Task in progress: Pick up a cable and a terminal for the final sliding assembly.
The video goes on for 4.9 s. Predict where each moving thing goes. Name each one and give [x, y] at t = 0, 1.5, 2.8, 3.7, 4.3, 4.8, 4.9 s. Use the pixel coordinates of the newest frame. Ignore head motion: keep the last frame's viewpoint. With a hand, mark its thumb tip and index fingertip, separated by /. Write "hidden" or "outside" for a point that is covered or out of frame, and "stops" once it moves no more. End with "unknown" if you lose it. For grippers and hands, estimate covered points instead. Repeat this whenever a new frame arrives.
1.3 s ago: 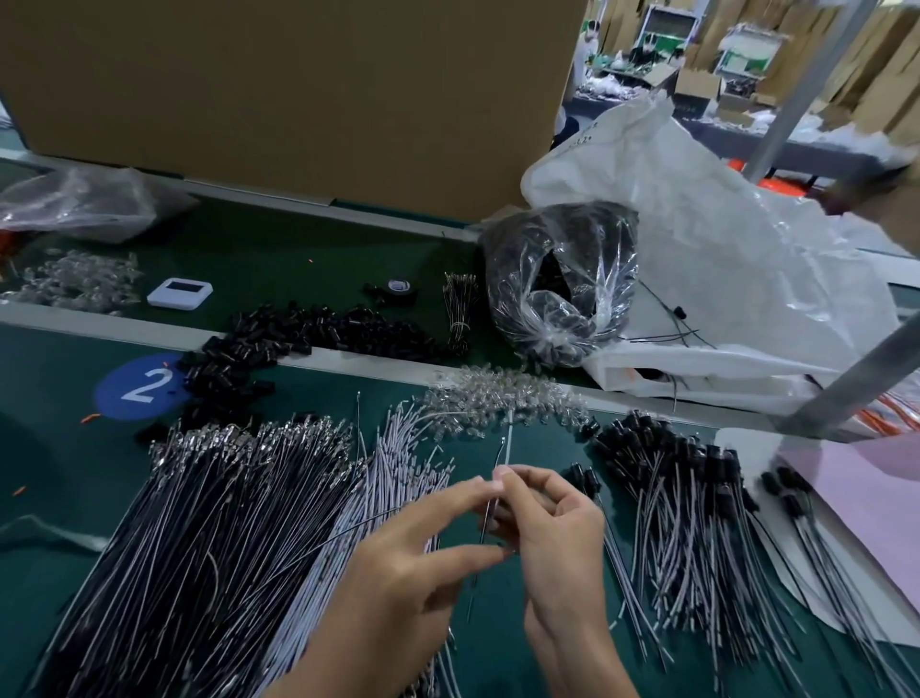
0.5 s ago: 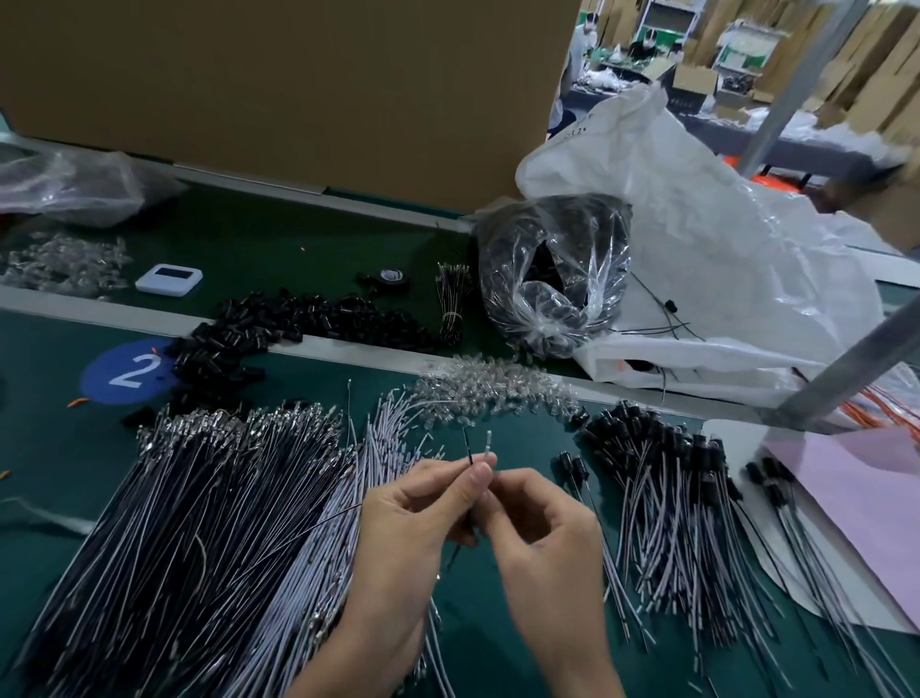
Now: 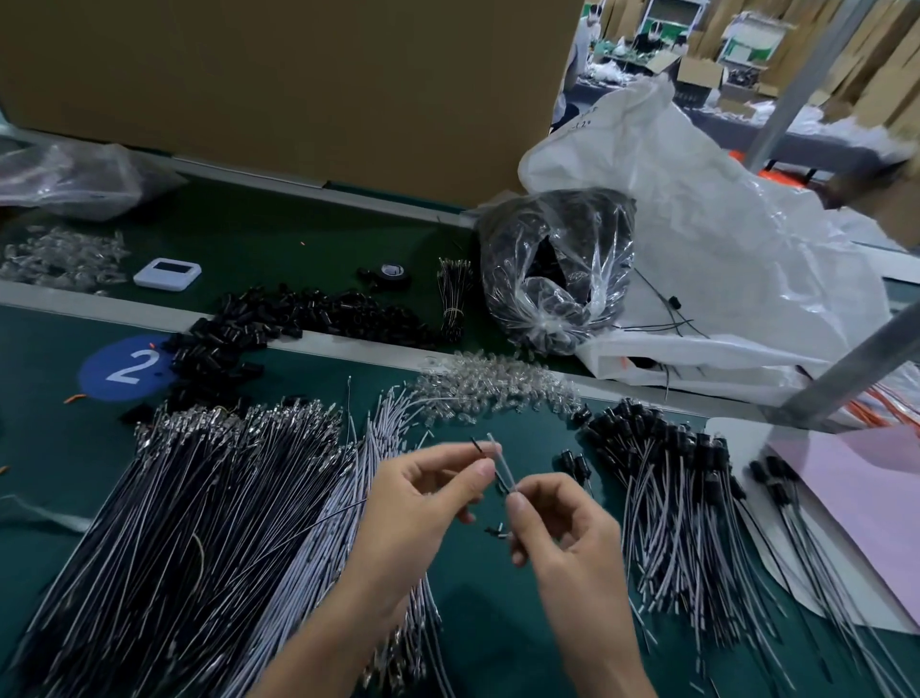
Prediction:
black and grey wire pair: [505, 482] [556, 488] [528, 459] [516, 476] stops
black plastic socket: hidden hidden [462, 433] [500, 475] [468, 442] stops
left hand: [500, 472]/[503, 446] [328, 337]/[342, 286] [461, 449]/[472, 413] [509, 492]/[503, 441] [450, 442]/[452, 421] stops
right hand: [503, 498]/[502, 502] [555, 509]/[557, 514] [534, 463]/[533, 476] [513, 477]/[514, 491] [526, 495]/[528, 502] stops

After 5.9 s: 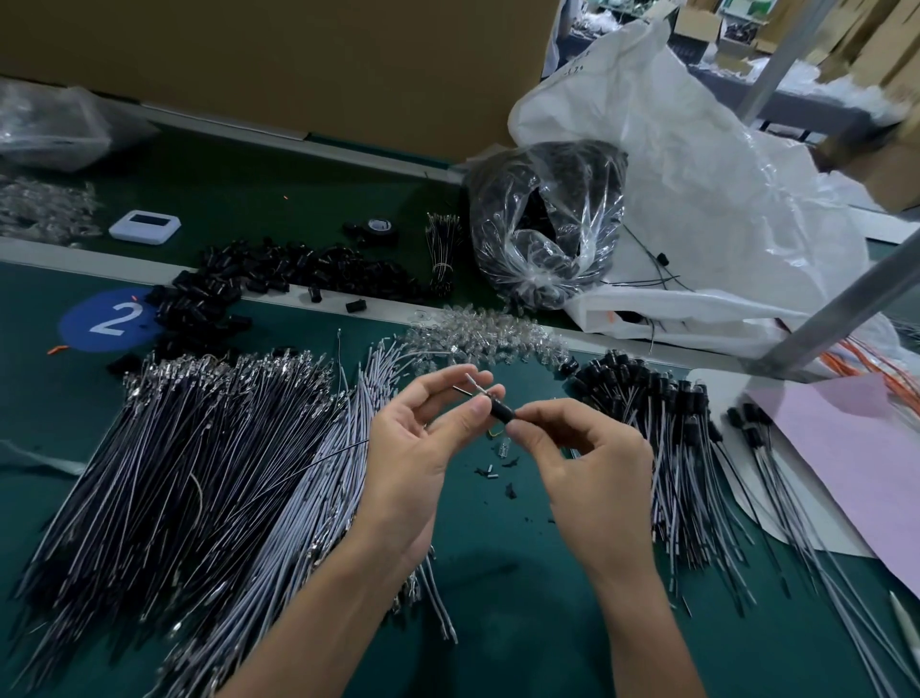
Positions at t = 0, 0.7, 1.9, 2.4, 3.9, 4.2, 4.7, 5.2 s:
black and grey wire pair: [506, 414] [451, 406] [522, 480] [512, 498] [504, 483] [488, 462] stops
black plastic socket: [500, 412] [518, 445] [483, 396] [500, 411] [490, 420] [490, 422] stops
left hand: [485, 402]/[478, 371] [385, 358]/[395, 348] [490, 414]/[498, 389] [501, 426]/[519, 412] [489, 399]/[486, 381] [490, 406]/[486, 379] [480, 408]/[484, 376] [475, 410]/[486, 387]
right hand: [505, 424]/[510, 416] [517, 457]/[528, 439] [504, 455]/[485, 437] [503, 444]/[480, 447] [495, 435]/[470, 443] [494, 437]/[465, 445] [497, 440]/[472, 449] [494, 442]/[475, 453]

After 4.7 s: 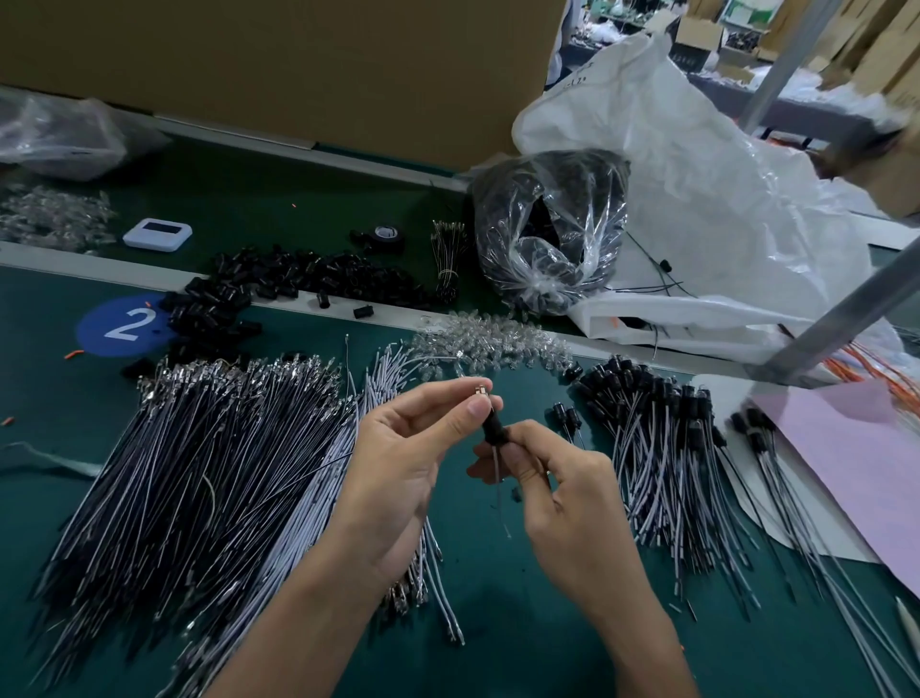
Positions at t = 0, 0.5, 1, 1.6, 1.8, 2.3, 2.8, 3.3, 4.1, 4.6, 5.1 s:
black and grey wire pair: [499, 468] [499, 466] [496, 480] [499, 482] [497, 485] [479, 490] [468, 511] [374, 528] [359, 527] [379, 453] [395, 453]
black plastic socket: [493, 429] [491, 429] [490, 434] [492, 423] [491, 425] [473, 406] [450, 398] [384, 427] [412, 426] [433, 399] [455, 419]
small clear bulb: hidden hidden hidden hidden hidden hidden hidden hidden hidden [450, 384] [466, 408]
left hand: [488, 411]/[492, 379] [484, 412]/[494, 390] [504, 412]/[495, 399] [502, 426]/[496, 390] [514, 450]/[515, 413] [485, 425]/[491, 386] [459, 415]/[469, 399] [397, 430]/[401, 428] [427, 433]/[414, 418] [441, 422]/[438, 401] [462, 436]/[453, 412]
right hand: [504, 443]/[479, 452] [501, 444]/[482, 455] [479, 451]/[468, 459] [486, 440]/[472, 446] [490, 447]/[474, 447] [462, 448]/[448, 453] [439, 459]/[429, 483] [380, 488]/[404, 530] [469, 372]/[455, 341] [459, 375]/[448, 375] [464, 394]/[464, 399]

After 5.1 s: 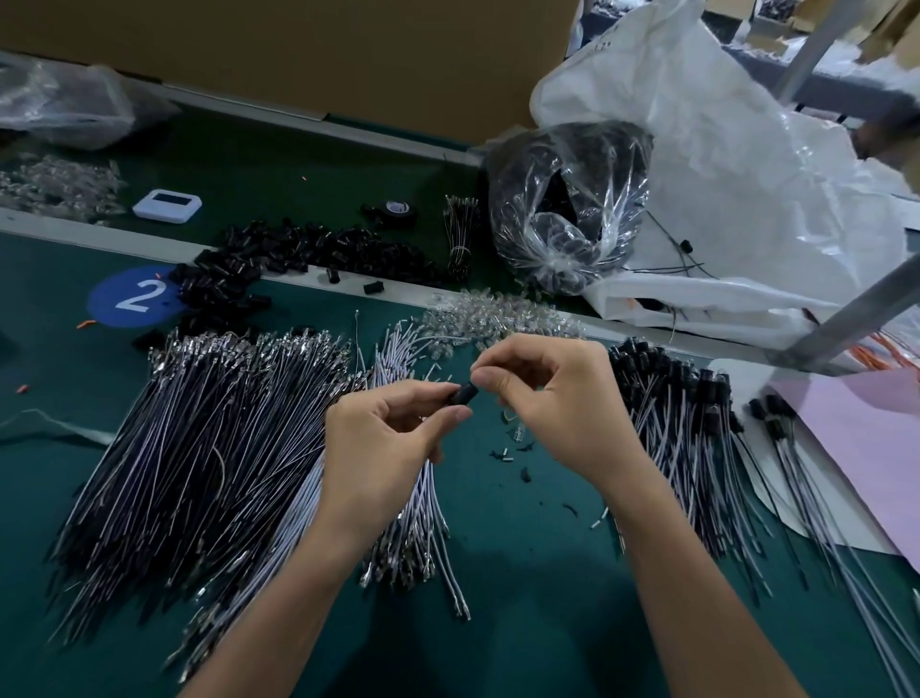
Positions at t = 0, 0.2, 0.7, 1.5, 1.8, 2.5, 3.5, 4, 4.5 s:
black and grey wire pair: [402, 427] [407, 428] [408, 415] [497, 427] [534, 432] [605, 480] hidden hidden [609, 479]
black plastic socket: [464, 394] [466, 396] [469, 391] [494, 399] [576, 410] [569, 401] stops
small clear bulb: [476, 384] [478, 387] [483, 384] [504, 395] hidden hidden hidden hidden hidden
black wire with metal terminal: hidden hidden hidden hidden hidden [348, 432] [521, 469] [529, 484] [476, 427]
left hand: [471, 413]/[463, 388] [473, 412]/[466, 389] [471, 410]/[472, 378] [496, 413]/[499, 385] [549, 462]/[547, 426] [355, 440]/[351, 425] [438, 435]/[450, 420] [411, 378]/[400, 398] [479, 409]/[478, 402]
right hand: [474, 370]/[474, 375] [476, 375]/[477, 374] [483, 375]/[480, 378] [499, 389]/[509, 396] [584, 396]/[574, 395] [577, 402]/[570, 384] [493, 422]/[487, 427] [510, 435]/[503, 438] [483, 392]/[475, 388]

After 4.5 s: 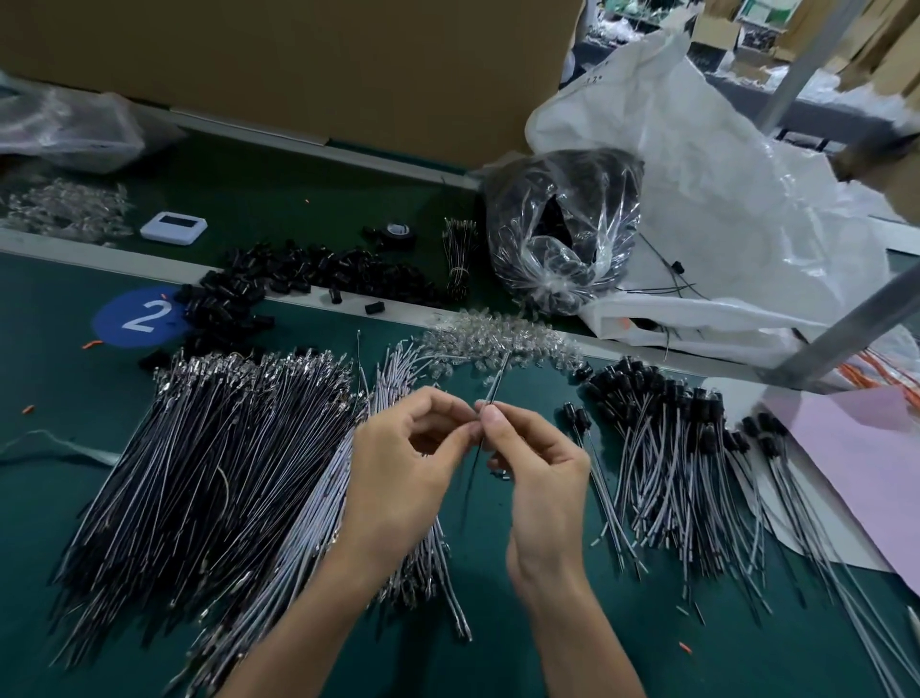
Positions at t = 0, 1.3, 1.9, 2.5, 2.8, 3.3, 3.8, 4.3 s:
black wire with metal terminal: [477, 446] [520, 423] [514, 432] [515, 433] [526, 453] [508, 439] [524, 417] [509, 425]
grey wire with metal terminal: [489, 400] [508, 423] [504, 433] [504, 435] [503, 434] [494, 425] [510, 431] [502, 426]
black plastic socket: [374, 307] [460, 373] [481, 402] [480, 406] [482, 408] [490, 420] [473, 397] [466, 390]
left hand: [480, 428]/[479, 422] [446, 374]/[457, 361] [473, 403]/[478, 384] [471, 409]/[477, 389] [476, 412]/[481, 392] [490, 413]/[494, 399] [464, 388]/[470, 377] [451, 382]/[450, 369]
right hand: [484, 412]/[476, 407] [508, 434]/[516, 427] [502, 440]/[509, 433] [505, 441]/[512, 434] [505, 437]/[509, 431] [490, 425]/[507, 398] [525, 419]/[521, 422] [515, 430]/[512, 431]

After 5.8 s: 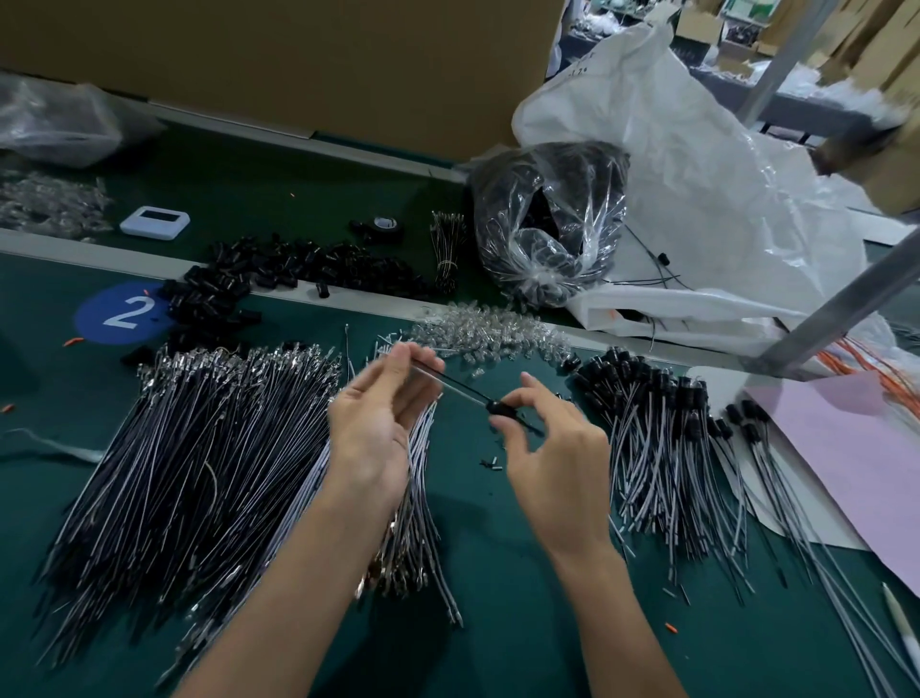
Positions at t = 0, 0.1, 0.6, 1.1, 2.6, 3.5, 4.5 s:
black wire with metal terminal: [467, 390] [459, 380] [585, 435] [504, 442] [506, 462] [503, 453] [499, 453]
grey wire with metal terminal: [463, 393] [455, 385] [577, 431] [503, 442] [506, 464] [504, 455] [500, 462]
black plastic socket: [502, 410] [518, 411] [575, 353] [479, 358] [485, 393] stops
left hand: [406, 352]/[422, 349] [383, 336]/[393, 333] [458, 378]/[460, 349] [490, 384]/[497, 362] [483, 375]/[491, 361] [483, 378]/[488, 364] [500, 407]/[505, 382]
right hand: [498, 418]/[503, 407] [514, 421]/[521, 410] [589, 347]/[575, 329] [488, 404]/[482, 402] [482, 413]/[471, 410] [479, 415]/[474, 412] [484, 410]/[472, 401]

